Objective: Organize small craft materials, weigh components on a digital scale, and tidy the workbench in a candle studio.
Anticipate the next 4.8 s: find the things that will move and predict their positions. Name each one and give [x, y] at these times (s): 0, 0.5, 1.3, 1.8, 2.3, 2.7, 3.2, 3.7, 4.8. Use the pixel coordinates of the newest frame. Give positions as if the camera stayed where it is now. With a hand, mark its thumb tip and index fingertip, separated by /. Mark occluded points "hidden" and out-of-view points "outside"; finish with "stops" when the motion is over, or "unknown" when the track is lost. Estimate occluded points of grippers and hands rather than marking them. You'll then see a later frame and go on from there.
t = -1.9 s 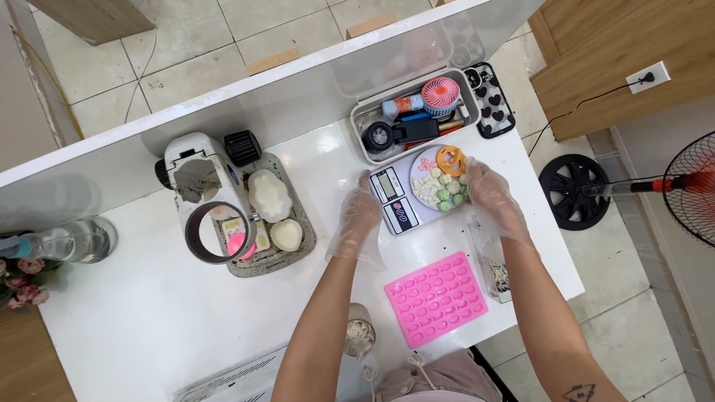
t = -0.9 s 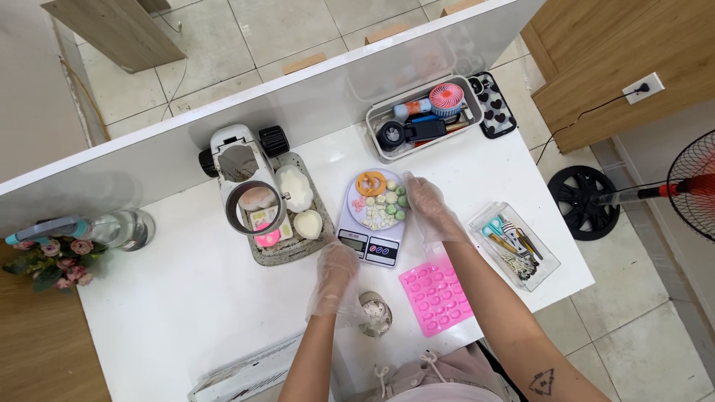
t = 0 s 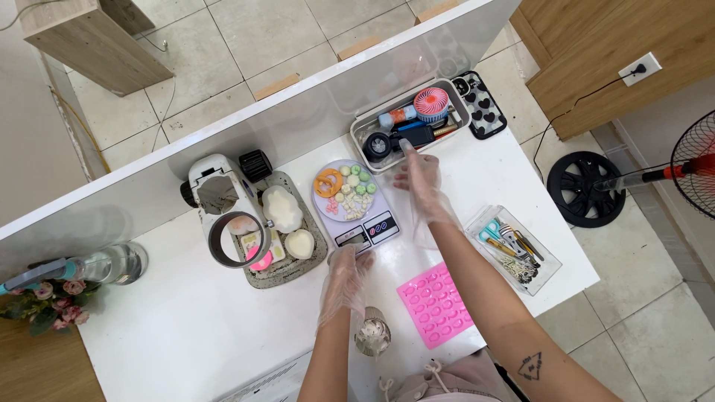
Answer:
digital scale with wax pieces: [352, 207] [342, 186] [348, 179] [351, 172] [359, 165] [360, 166] [350, 172] stops
gray storage box with mini fan and tools: [409, 125] [409, 120] [416, 116] [426, 112] stops
phone in heart-pattern case: [480, 105] [480, 105] [480, 105] [482, 84] [492, 92] [493, 93] [489, 105] stops
white microscope stand holding molds: [249, 221] [249, 221] [249, 221] [249, 221] [249, 221] [249, 221] [249, 221] [249, 221] [271, 193]
left hand: [359, 246]/[358, 243] [361, 235]/[345, 229] [357, 230]/[326, 221] [359, 224]/[327, 214] [362, 221]/[332, 211] [365, 219]/[338, 208] [369, 219]/[353, 218] [199, 240]/[182, 243] [253, 215]/[245, 191]
right hand: [404, 147]/[417, 158] [409, 142]/[402, 148] [415, 135]/[410, 148] [496, 85]/[512, 85] [489, 69]/[491, 78] [488, 65]/[495, 73] [486, 144]/[498, 134] [294, 212]/[301, 207] [274, 201]/[277, 202]

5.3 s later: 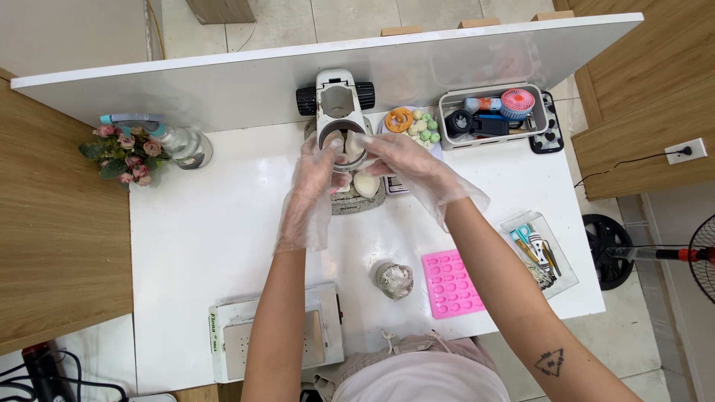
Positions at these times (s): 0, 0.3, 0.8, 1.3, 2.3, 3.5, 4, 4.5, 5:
clear box of small tools: [537, 255] [537, 255] [537, 255] [518, 219] [500, 172] [497, 170] [495, 169] [489, 167] [485, 167]
left hand: [334, 145]/[317, 137] [299, 190]/[281, 181] [361, 257]/[345, 234] [452, 297]/[429, 281] [493, 298]/[462, 290] [494, 298]/[465, 290] [494, 298]/[464, 290] stops
right hand: [367, 141]/[361, 149] [511, 191]/[501, 189] [548, 299]/[547, 303] [538, 237]/[542, 230] [524, 169]/[523, 171] [526, 166]/[524, 172] [525, 165]/[524, 172] [520, 164]/[519, 170] [517, 164]/[516, 169]

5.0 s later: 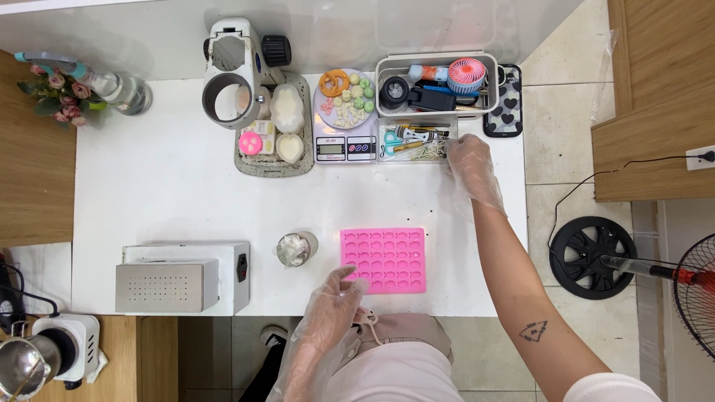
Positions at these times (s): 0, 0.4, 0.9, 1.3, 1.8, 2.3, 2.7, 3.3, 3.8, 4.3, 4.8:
pink silicone mold: [383, 260] [383, 260] [383, 260] [375, 262] [355, 280] [385, 292] [379, 271] [228, 241] [158, 152] [207, 118] [199, 107]
left hand: [363, 280]/[351, 268] [363, 282]/[352, 270] [350, 282]/[328, 268] [355, 272]/[351, 268] [348, 288]/[350, 281] [368, 285]/[365, 271] [320, 261]/[337, 243] [217, 247]/[244, 234] [187, 184]/[193, 176] [237, 152]/[239, 148] [221, 144]/[223, 142]
right hand: [451, 142]/[455, 148] [451, 138]/[457, 150] [424, 244]/[439, 239] [399, 260]/[416, 255] [383, 275]/[396, 264] [428, 293]/[441, 283] [446, 262]/[449, 240] [292, 209]/[305, 194] [167, 122]/[176, 112] [216, 164]/[219, 139] [223, 170]/[219, 136]

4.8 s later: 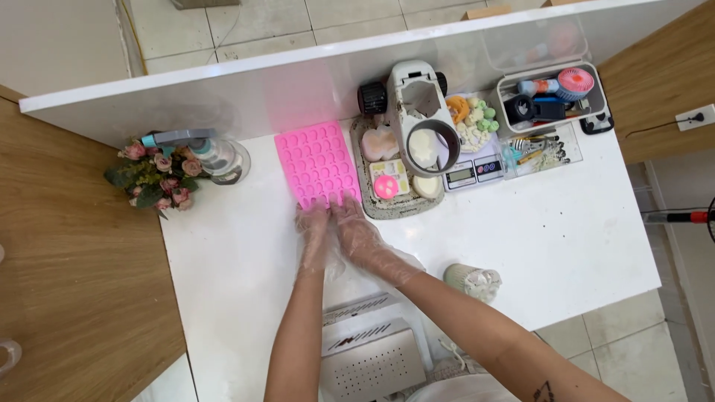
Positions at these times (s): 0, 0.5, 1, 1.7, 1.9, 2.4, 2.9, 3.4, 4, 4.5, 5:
glass candle jar: [473, 281] [473, 281] [473, 281] [469, 290] [468, 284] [485, 350] [423, 273] [373, 268] [273, 256] [257, 260] [247, 264]
pink artificial flower bouquet: [154, 179] [154, 179] [154, 179] [154, 179] [154, 179] [154, 179] [154, 179] [179, 170] [174, 164] [201, 207] [208, 231]
left hand: [314, 200]/[310, 197] [310, 208]/[311, 213] [339, 235]/[334, 247] [407, 296]/[393, 290] [419, 306]/[407, 294] [466, 351]/[434, 291] [217, 247]/[222, 240] [187, 182]/[195, 175] [176, 170]/[187, 163] [208, 224]/[221, 215] [220, 250]/[234, 238]
right hand: [347, 229]/[336, 193] [343, 285]/[343, 240] [483, 306]/[473, 281] [451, 312]/[476, 263] [453, 301]/[474, 262] [467, 361]/[473, 302] [417, 288]/[421, 241] [382, 290]/[381, 241] [297, 255]/[287, 228] [290, 279]/[270, 232] [211, 155]/[186, 102]

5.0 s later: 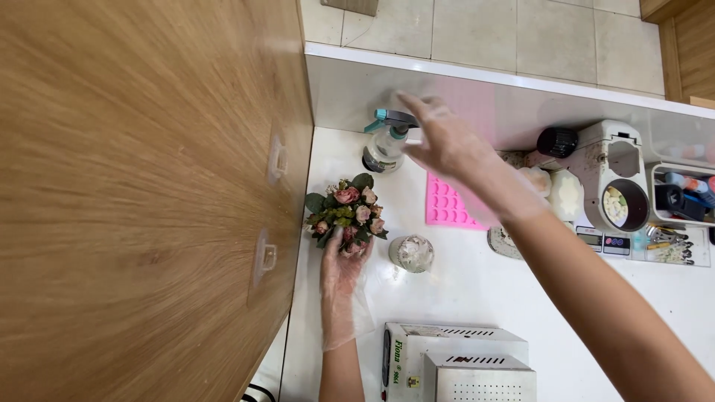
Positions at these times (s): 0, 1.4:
pink artificial flower bouquet: [346, 213] [375, 165]
left hand: [339, 233]/[345, 226] [363, 179]/[369, 174]
right hand: [405, 151]/[403, 99] [455, 211]/[469, 183]

